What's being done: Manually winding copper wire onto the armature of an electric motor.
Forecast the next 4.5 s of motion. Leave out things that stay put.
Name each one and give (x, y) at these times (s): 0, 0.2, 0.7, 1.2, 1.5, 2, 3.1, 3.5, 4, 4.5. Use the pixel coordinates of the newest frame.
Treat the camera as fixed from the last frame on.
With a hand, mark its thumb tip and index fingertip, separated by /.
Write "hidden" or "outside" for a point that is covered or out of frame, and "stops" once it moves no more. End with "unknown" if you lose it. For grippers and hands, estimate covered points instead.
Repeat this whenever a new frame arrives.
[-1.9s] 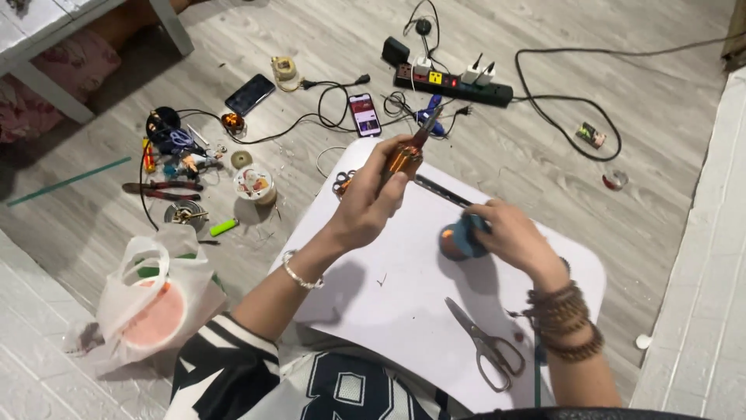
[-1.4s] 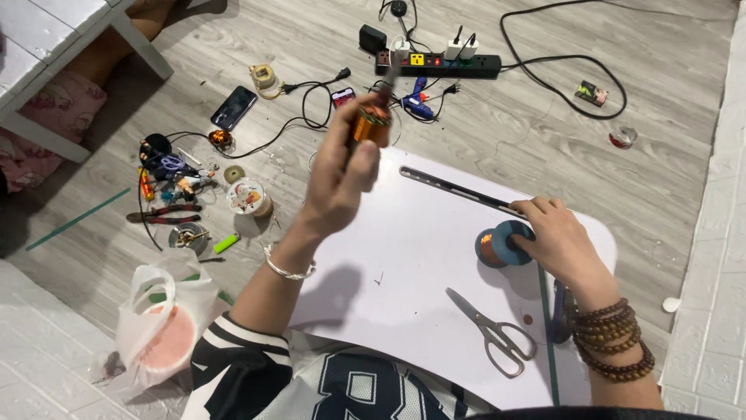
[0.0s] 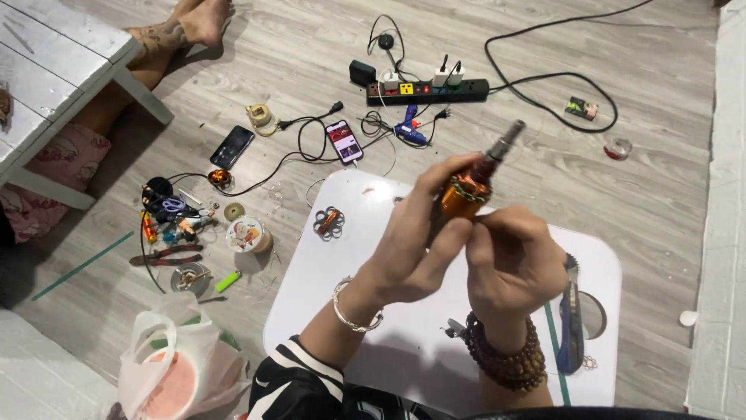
copper-wound motor armature: (466, 194) (471, 196) (455, 196) (454, 199) (450, 202) (464, 190) (460, 189) (457, 194) (459, 197) (462, 189)
left hand: (463, 224)/(472, 153) (456, 229)/(479, 159) (439, 219)/(462, 157) (436, 227)/(463, 164) (439, 227)/(456, 167) (441, 213)/(466, 155) (442, 199)/(468, 154) (437, 220)/(464, 165) (446, 231)/(462, 166) (446, 209)/(468, 157)
right hand: (473, 225)/(484, 222) (488, 224)/(495, 224) (476, 219)/(483, 216) (475, 223)/(482, 219) (474, 225)/(483, 222) (474, 218)/(485, 211) (468, 220)/(478, 209) (472, 222)/(481, 216) (473, 225)/(484, 219) (469, 218)/(478, 208)

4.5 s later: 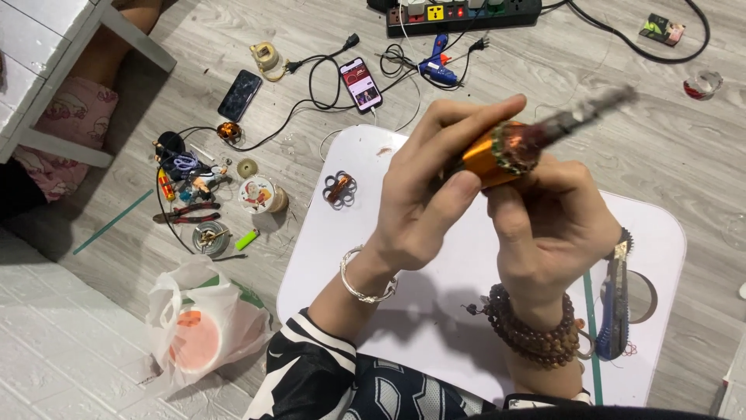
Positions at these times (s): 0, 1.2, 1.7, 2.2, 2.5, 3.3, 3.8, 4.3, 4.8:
copper-wound motor armature: (500, 154) (485, 163) (487, 167) (481, 167) (481, 168) (492, 153) (485, 156) (481, 162) (477, 167)
left hand: (476, 181)/(512, 109) (467, 208)/(494, 125) (469, 208)/(495, 125) (474, 211)/(496, 128) (478, 214)/(499, 129) (474, 171)/(505, 109) (462, 194)/(501, 118) (466, 208)/(495, 128) (467, 211)/(495, 131)
right hand: (504, 189)/(518, 176) (494, 197)/(509, 193) (495, 203)/(508, 197) (492, 202)/(506, 193) (493, 204)/(509, 198) (490, 189)/(510, 189) (491, 191)/(506, 191) (489, 198)/(504, 194) (486, 202)/(499, 191)

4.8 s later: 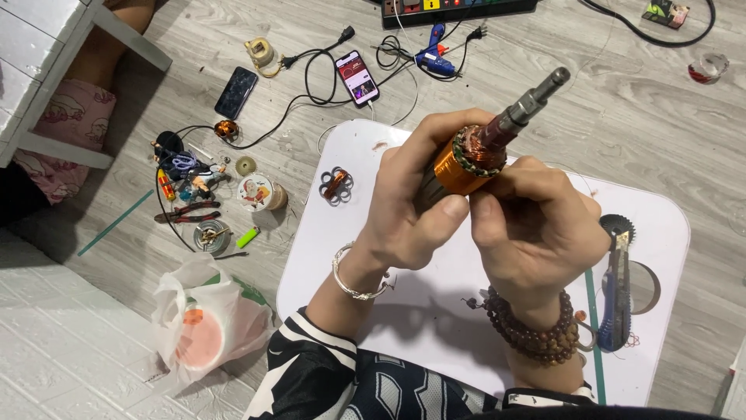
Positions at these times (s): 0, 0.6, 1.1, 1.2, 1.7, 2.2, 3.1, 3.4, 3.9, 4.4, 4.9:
copper-wound motor armature: (469, 161) (484, 147) (471, 156) (470, 156) (471, 159) (472, 161) (483, 149) (485, 144) (478, 152) (472, 155) (462, 159)
left hand: (459, 208)/(487, 122) (466, 162)/(495, 101) (453, 196)/(485, 115) (454, 198)/(484, 115) (462, 204)/(482, 119) (460, 212)/(488, 123) (466, 177)/(497, 113) (461, 164)/(498, 102) (458, 191)/(487, 112) (462, 204)/(483, 117) (461, 206)/(476, 121)

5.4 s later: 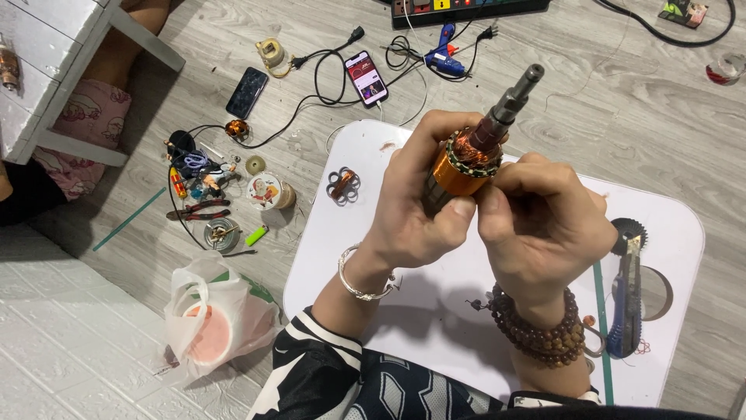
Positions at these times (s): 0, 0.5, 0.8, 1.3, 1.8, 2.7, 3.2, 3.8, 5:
copper-wound motor armature: (466, 163) (480, 156) (490, 150) (482, 158) (479, 160) (472, 166) (470, 163) (483, 146) (481, 155)
left hand: (463, 208)/(483, 128) (462, 178)/(498, 125) (463, 171)/(503, 104) (463, 194)/(493, 115) (467, 207)/(494, 120) (466, 213)/(485, 130) (457, 205)/(484, 125) (461, 156)/(493, 107) (458, 183)/(487, 114)

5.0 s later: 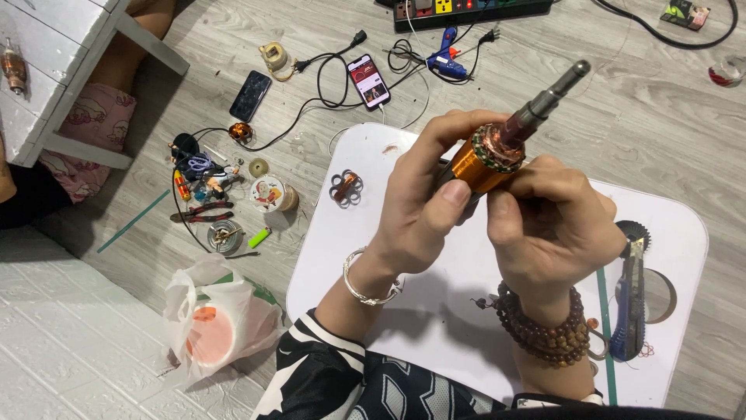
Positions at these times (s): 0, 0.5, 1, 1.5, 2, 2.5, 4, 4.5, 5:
left hand: (465, 186)/(494, 118) (465, 193)/(501, 120) (473, 198)/(503, 127) (471, 218)/(497, 132) (477, 219)/(495, 134) (464, 196)/(492, 127) (464, 193)/(502, 118) (469, 183)/(500, 110) (464, 165)/(490, 109)

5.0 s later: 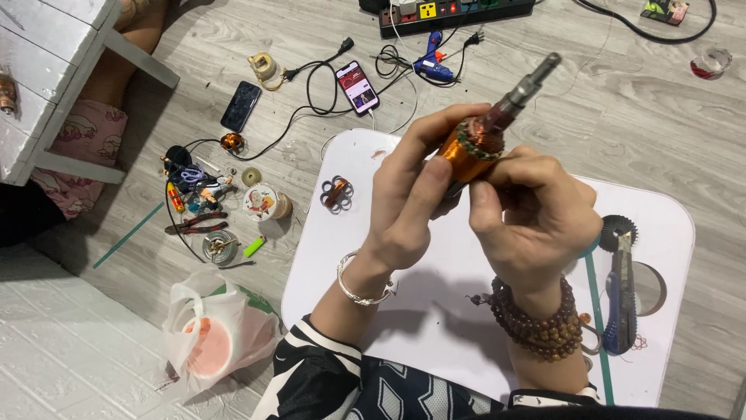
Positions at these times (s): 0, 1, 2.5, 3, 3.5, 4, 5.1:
copper-wound motor armature: (472, 149) (454, 145) (229, 219) (327, 232) (419, 263) (444, 281) (449, 288)
blue spool of copper wire: (591, 245) (591, 245) (573, 235) stops
left hand: (450, 166)/(473, 110) (464, 170)/(468, 120) (229, 213)/(246, 198) (330, 243)/(340, 225) (419, 271)/(434, 244) (434, 296)/(456, 262) (453, 313)/(471, 278)
right hand: (477, 186)/(492, 180) (465, 168)/(469, 179) (584, 226)/(591, 233) (487, 261)/(491, 230) (429, 280)/(432, 282) (457, 293)/(460, 300) (459, 300)/(463, 308)

